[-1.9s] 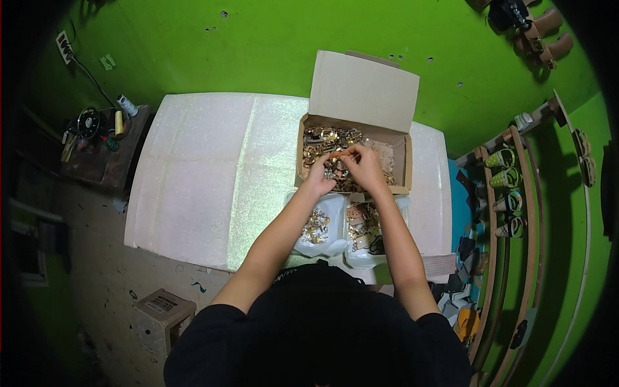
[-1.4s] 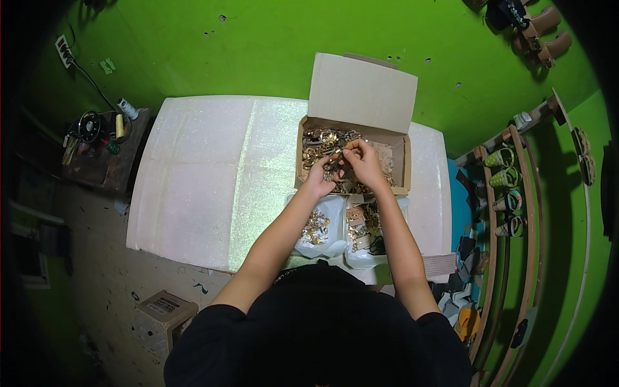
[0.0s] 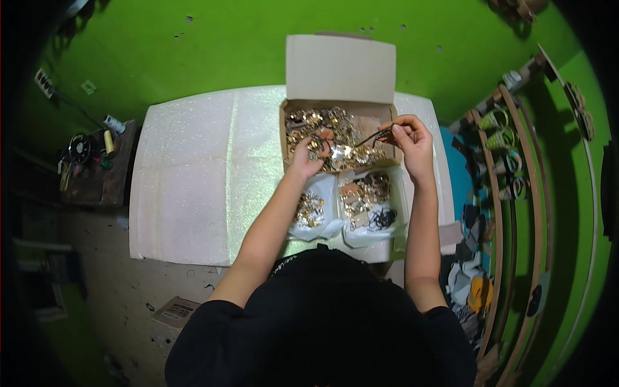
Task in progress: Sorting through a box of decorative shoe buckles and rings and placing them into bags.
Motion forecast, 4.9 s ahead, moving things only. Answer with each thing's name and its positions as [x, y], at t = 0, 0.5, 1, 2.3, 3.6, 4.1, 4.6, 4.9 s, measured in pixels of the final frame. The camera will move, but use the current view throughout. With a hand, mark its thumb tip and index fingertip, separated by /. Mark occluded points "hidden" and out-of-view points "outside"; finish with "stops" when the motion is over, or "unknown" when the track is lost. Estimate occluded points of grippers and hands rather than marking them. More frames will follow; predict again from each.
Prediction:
black cord loop: [373, 136] [387, 215] hidden hidden hidden hidden hidden hidden
round white buckle: hidden hidden hidden [357, 143] [368, 184] hidden hidden hidden
right hand: [395, 127]/[394, 123] [402, 208]/[404, 208] [350, 155]/[349, 150] [357, 134]/[344, 140] [374, 183]/[373, 179] [356, 151]/[356, 149] [327, 142]/[320, 135] [324, 134]/[324, 130]

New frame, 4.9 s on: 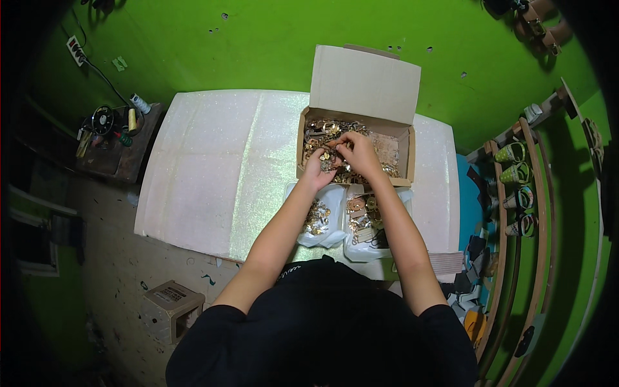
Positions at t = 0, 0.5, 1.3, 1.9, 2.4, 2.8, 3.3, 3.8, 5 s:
black cord loop: [334, 148] [337, 144] [339, 139] [358, 136] [391, 213] [396, 231] [391, 235] hidden hidden
right hand: [340, 146]/[341, 143] [343, 137]/[345, 134] [347, 129]/[348, 127] [367, 123]/[367, 120] [406, 209]/[405, 205] [412, 226]/[410, 224] [405, 231]/[406, 229] [387, 211]/[390, 205] [366, 156]/[363, 153]

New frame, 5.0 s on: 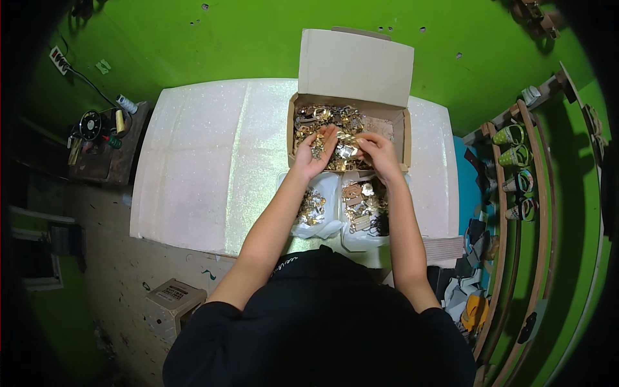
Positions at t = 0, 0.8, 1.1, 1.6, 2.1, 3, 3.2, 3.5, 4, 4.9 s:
shiny gold buckle: [346, 137] [375, 190] [370, 189] [347, 198] [347, 200] hidden hidden hidden hidden hidden
small gold ornament: hidden hidden hidden hidden hidden [328, 138] [321, 137] [344, 139] [377, 172] hidden
right hand: [359, 141]/[356, 137] [374, 190]/[373, 188] [375, 186]/[375, 181] [350, 204]/[348, 197] [348, 202]/[348, 197] [336, 138]/[335, 134] [326, 137]/[327, 130] [348, 140]/[347, 138] [376, 178]/[377, 175] [327, 137]/[326, 132]

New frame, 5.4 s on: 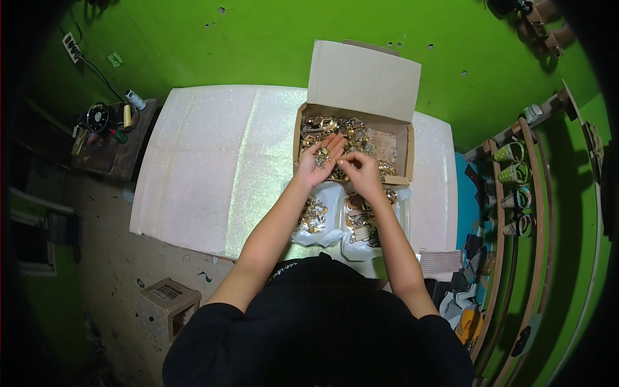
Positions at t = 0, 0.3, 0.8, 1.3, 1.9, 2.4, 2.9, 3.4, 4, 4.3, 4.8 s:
handful of small metal buckles: [321, 158] [317, 154] [310, 157] [307, 153] [307, 154] [309, 159] stops
left hand: [322, 141]/[334, 134] [316, 138]/[330, 130] [308, 138]/[318, 137] [305, 136]/[322, 128] [304, 138]/[320, 129] [306, 140]/[314, 139] [309, 140]/[317, 139] [308, 140]/[319, 139] [309, 137]/[327, 133] [309, 138]/[326, 132] [310, 139]/[318, 139]
right hand: [342, 162]/[343, 160] [336, 195]/[338, 188] [311, 148]/[314, 142] [330, 141]/[328, 141] [327, 192]/[325, 190] [314, 149]/[311, 142] [318, 146]/[320, 142] [319, 149]/[318, 141] [331, 159]/[329, 152] [329, 184]/[330, 178] [324, 150]/[318, 143]

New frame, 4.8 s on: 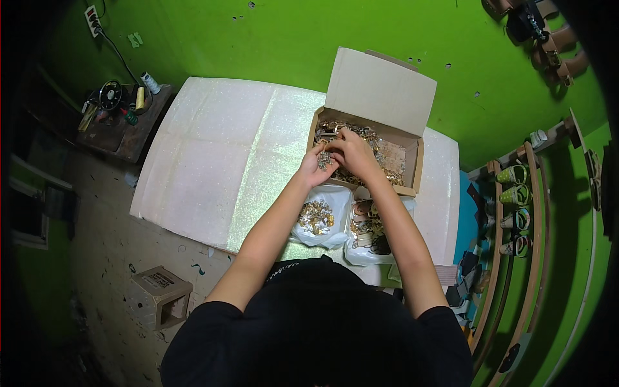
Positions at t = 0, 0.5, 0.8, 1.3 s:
right hand: [337, 155]/[332, 146] [334, 155]/[337, 150] [340, 150]/[343, 146] [341, 144]/[344, 142]

